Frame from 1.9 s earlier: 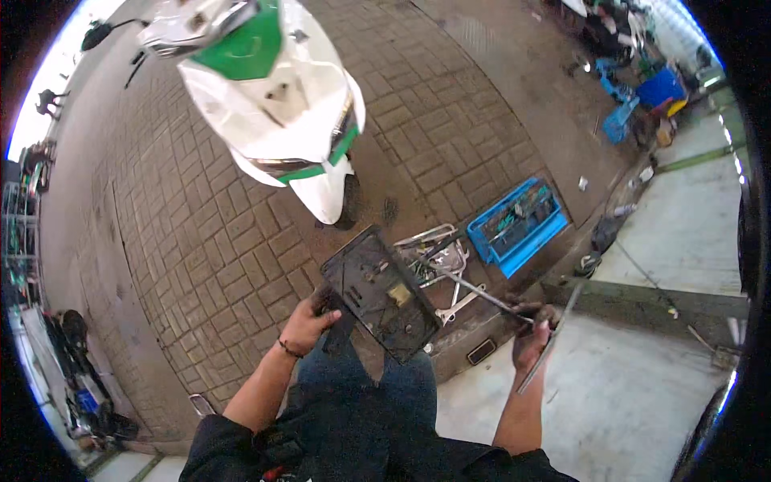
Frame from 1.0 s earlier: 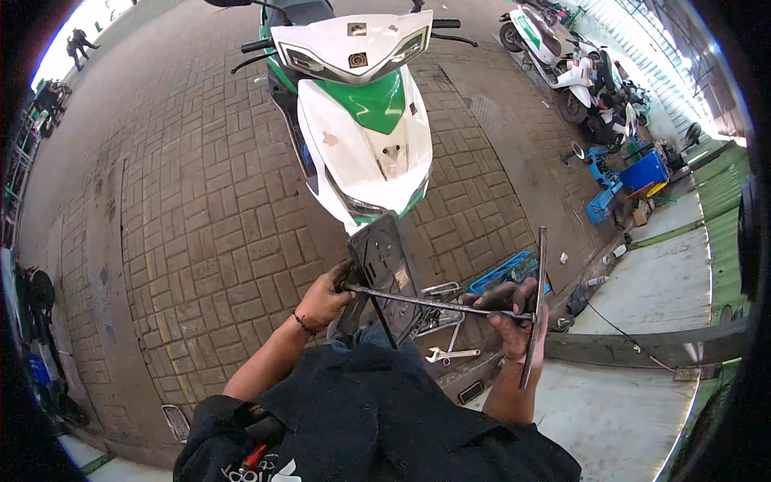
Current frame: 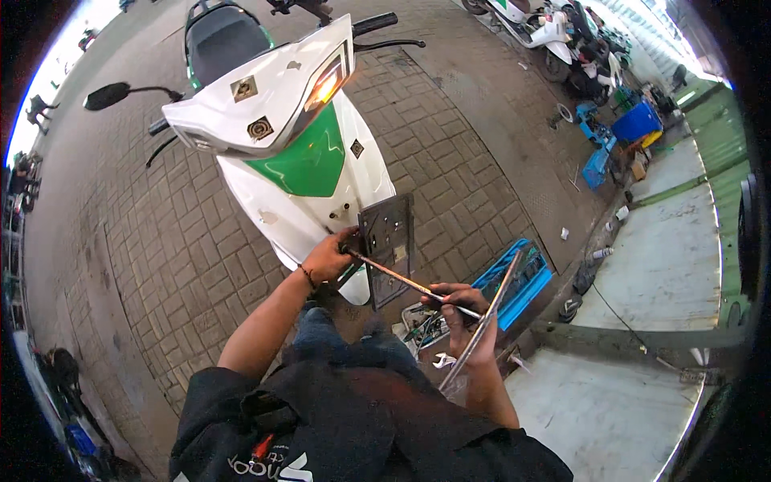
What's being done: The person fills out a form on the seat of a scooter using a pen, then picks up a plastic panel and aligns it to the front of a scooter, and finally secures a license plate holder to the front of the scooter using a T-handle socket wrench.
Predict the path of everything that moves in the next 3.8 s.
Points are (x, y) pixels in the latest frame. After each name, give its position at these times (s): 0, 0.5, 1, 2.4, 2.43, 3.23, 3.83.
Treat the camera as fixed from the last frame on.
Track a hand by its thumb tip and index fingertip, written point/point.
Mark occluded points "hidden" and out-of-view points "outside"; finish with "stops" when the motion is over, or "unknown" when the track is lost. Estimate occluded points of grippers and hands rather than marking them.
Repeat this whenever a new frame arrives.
black license plate holder: (388, 249) (371, 226) (371, 235) (366, 239) (369, 241) (341, 267) (349, 286)
metal T-handle socket wrench: (428, 293) (380, 266) (369, 262) (414, 251) (410, 250) (371, 228) (381, 246)
left hand: (356, 257)/(359, 232) (345, 236)/(355, 215) (347, 236)/(355, 220) (348, 230)/(347, 219) (348, 230)/(347, 219) (339, 238)/(347, 231) (338, 262)/(349, 252)
right hand: (441, 307)/(443, 301) (394, 286)/(398, 281) (380, 285)/(386, 279) (502, 275)/(470, 284) (497, 274)/(465, 286) (352, 219)/(374, 207) (367, 238)/(379, 240)

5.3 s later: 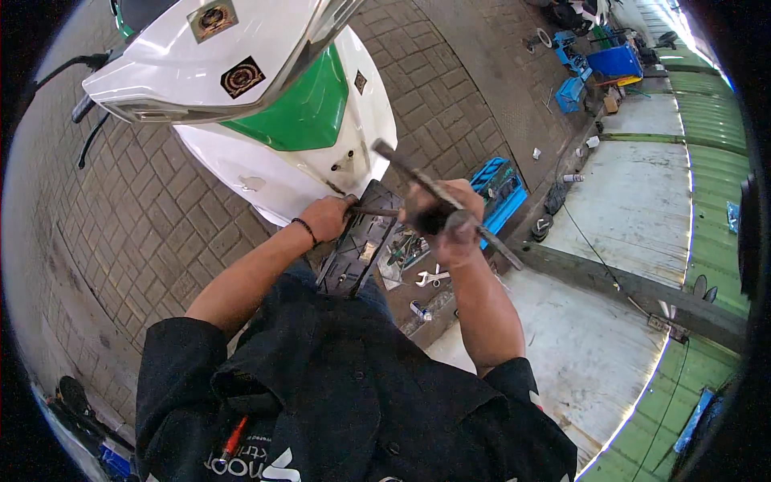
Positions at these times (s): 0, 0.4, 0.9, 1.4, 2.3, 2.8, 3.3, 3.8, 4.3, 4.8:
black license plate holder: (360, 241) (355, 251) (366, 233) (365, 229) (373, 237) (373, 242) (370, 234) (375, 241) (353, 234) (393, 254)
metal T-handle socket wrench: (416, 213) (379, 192) (409, 234) (416, 230) (424, 228) (398, 219) (437, 255) (447, 249) (421, 239) (476, 252)
left hand: (345, 216)/(352, 199) (346, 214)/(344, 202) (350, 212)/(349, 193) (346, 208)/(348, 193) (355, 212)/(360, 198) (355, 218)/(356, 201) (352, 212)/(352, 195) (366, 214)/(374, 200) (333, 211)/(337, 196) (377, 234)/(378, 218)
right hand: (457, 226)/(408, 213) (393, 196)/(355, 204) (466, 319)/(406, 289) (435, 281)/(421, 240) (461, 272)/(444, 229) (428, 256)/(409, 239) (481, 302)/(459, 268) (485, 307)/(484, 291) (460, 280)/(447, 268) (525, 281)/(500, 258)

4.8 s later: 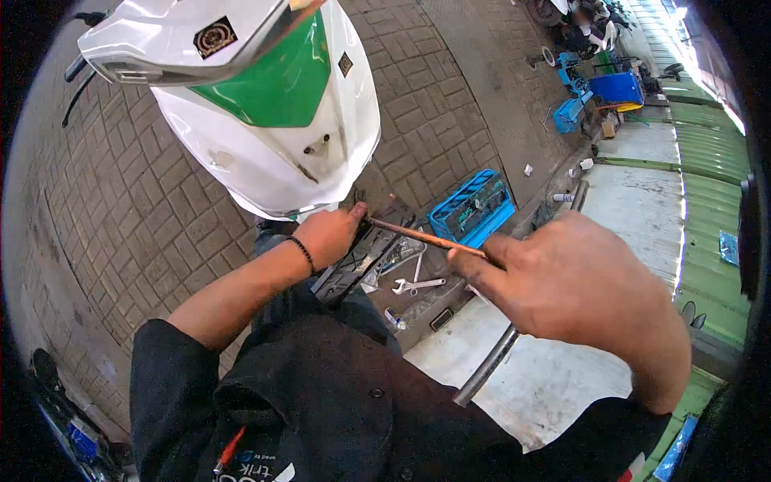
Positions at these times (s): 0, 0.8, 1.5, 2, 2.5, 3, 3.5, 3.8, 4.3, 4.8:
black license plate holder: (365, 251) (381, 262) (364, 253) (364, 249) (382, 256) (355, 218) (416, 241) (411, 238) (405, 230) (408, 221)
metal T-handle socket wrench: (451, 246) (446, 242) (441, 272) (441, 281) (461, 265) (445, 238) (431, 227) (427, 230) (428, 231) (428, 217)
left hand: (349, 228)/(353, 211) (367, 239)/(367, 214) (347, 239)/(340, 215) (347, 239)/(339, 216) (360, 239)/(366, 212) (316, 200)/(308, 181) (397, 226)/(395, 196) (388, 229)/(387, 193) (386, 222)/(389, 191) (384, 211)/(388, 191)
right hand: (507, 287)/(479, 256) (497, 255)/(490, 244) (494, 315)/(476, 289) (492, 328)/(474, 301) (512, 297)/(505, 284) (473, 310)/(470, 281) (379, 285)/(411, 270) (369, 277)/(398, 267) (372, 265)/(394, 264) (376, 259)/(393, 256)

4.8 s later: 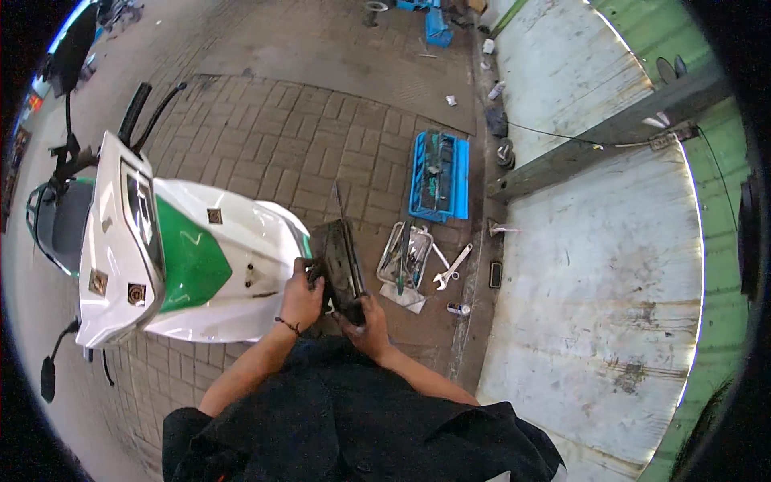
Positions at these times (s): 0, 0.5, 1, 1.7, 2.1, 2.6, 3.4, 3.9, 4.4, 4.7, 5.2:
black license plate holder: (340, 269) (335, 287) (333, 288) (338, 288) (340, 292) (334, 297) (322, 301) (325, 302) (331, 296) (341, 296) (348, 290)
metal T-handle socket wrench: (351, 253) (396, 309) (384, 325) (372, 316) (354, 322) (367, 294) (384, 300) (384, 303) (398, 300) (419, 286) (431, 270)
left hand: (319, 278)/(310, 263) (311, 275)/(301, 259) (312, 278)/(295, 256) (320, 280)/(298, 256) (320, 284)/(302, 258) (314, 292)/(299, 278) (316, 318)/(301, 300) (320, 322)/(307, 303) (324, 318)/(313, 295) (332, 319)/(320, 296) (338, 311)/(326, 291)
right hand: (341, 313)/(353, 300) (440, 332)/(434, 319) (445, 377)/(428, 347) (438, 377)/(417, 342) (415, 375)/(400, 349) (437, 318)/(418, 307) (465, 306)/(446, 300) (457, 316)/(431, 309) (474, 315)/(452, 302) (490, 279)/(468, 285) (499, 259)/(474, 259)

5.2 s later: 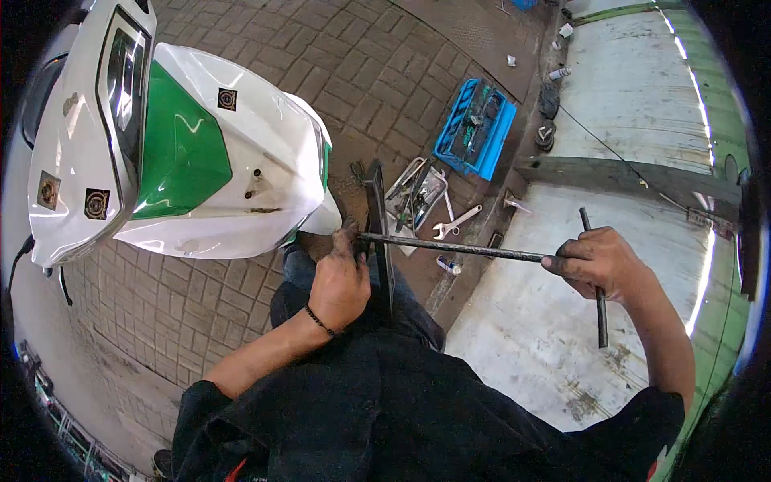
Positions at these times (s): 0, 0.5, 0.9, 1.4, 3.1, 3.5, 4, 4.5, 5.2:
black license plate holder: (378, 236) (317, 212) (307, 191) (305, 182) (298, 176) (296, 173) (299, 176) (292, 177) (289, 162)
metal T-handle socket wrench: (492, 252) (404, 235) (364, 231) (342, 215) (340, 206) (340, 203) (334, 191) (314, 174) (322, 199)
left hand: (358, 258)/(350, 229) (301, 223)/(284, 203) (294, 208)/(269, 188) (289, 199)/(268, 185) (284, 195)/(267, 188) (283, 194)/(266, 187) (285, 191)/(265, 183) (280, 191)/(259, 185) (278, 191)/(267, 175)
right hand: (566, 271)/(548, 263) (496, 272)/(470, 259) (436, 285)/(404, 257) (414, 269)/(381, 243) (417, 255)/(387, 235) (422, 251)/(383, 226) (412, 238)/(384, 213) (388, 199)/(363, 180) (390, 160)/(382, 136)

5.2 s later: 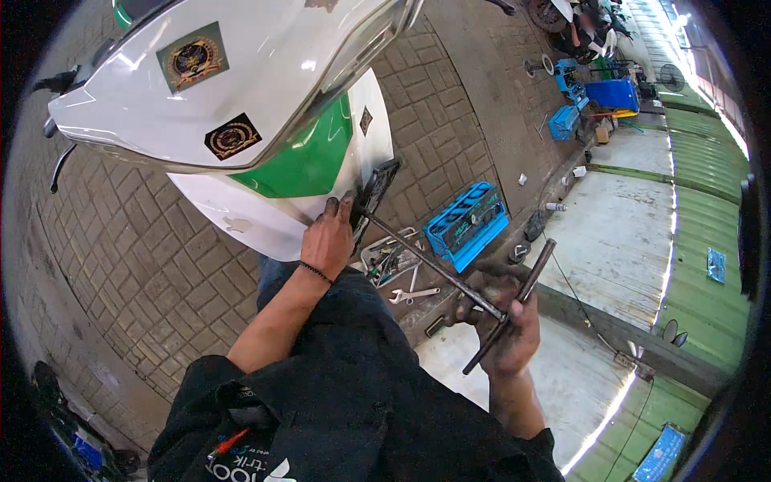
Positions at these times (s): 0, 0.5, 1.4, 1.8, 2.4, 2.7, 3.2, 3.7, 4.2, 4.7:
black license plate holder: (372, 204) (370, 211) (368, 211) (364, 213) (363, 214) (362, 216) (365, 218) (363, 219) (361, 220) (366, 210)
metal T-handle socket wrench: (451, 278) (463, 275) (453, 271) (445, 287) (437, 272) (437, 282) (436, 271) (423, 267) (428, 266) (429, 264)
left hand: (348, 221)/(345, 201) (350, 214)/(336, 194) (345, 205)/(343, 188) (339, 200)/(334, 186) (340, 198)/(333, 188) (340, 198)/(335, 186) (340, 199)/(317, 184) (337, 211)/(323, 204) (338, 220)/(324, 207) (332, 228)/(325, 217)
right hand: (523, 287)/(509, 263) (523, 291)/(517, 268) (498, 284)/(496, 254) (441, 286)/(443, 275) (422, 277)/(432, 266) (415, 276)/(426, 262) (417, 269)/(421, 258) (421, 272)/(424, 257) (440, 280)/(450, 265) (437, 280)/(454, 266)

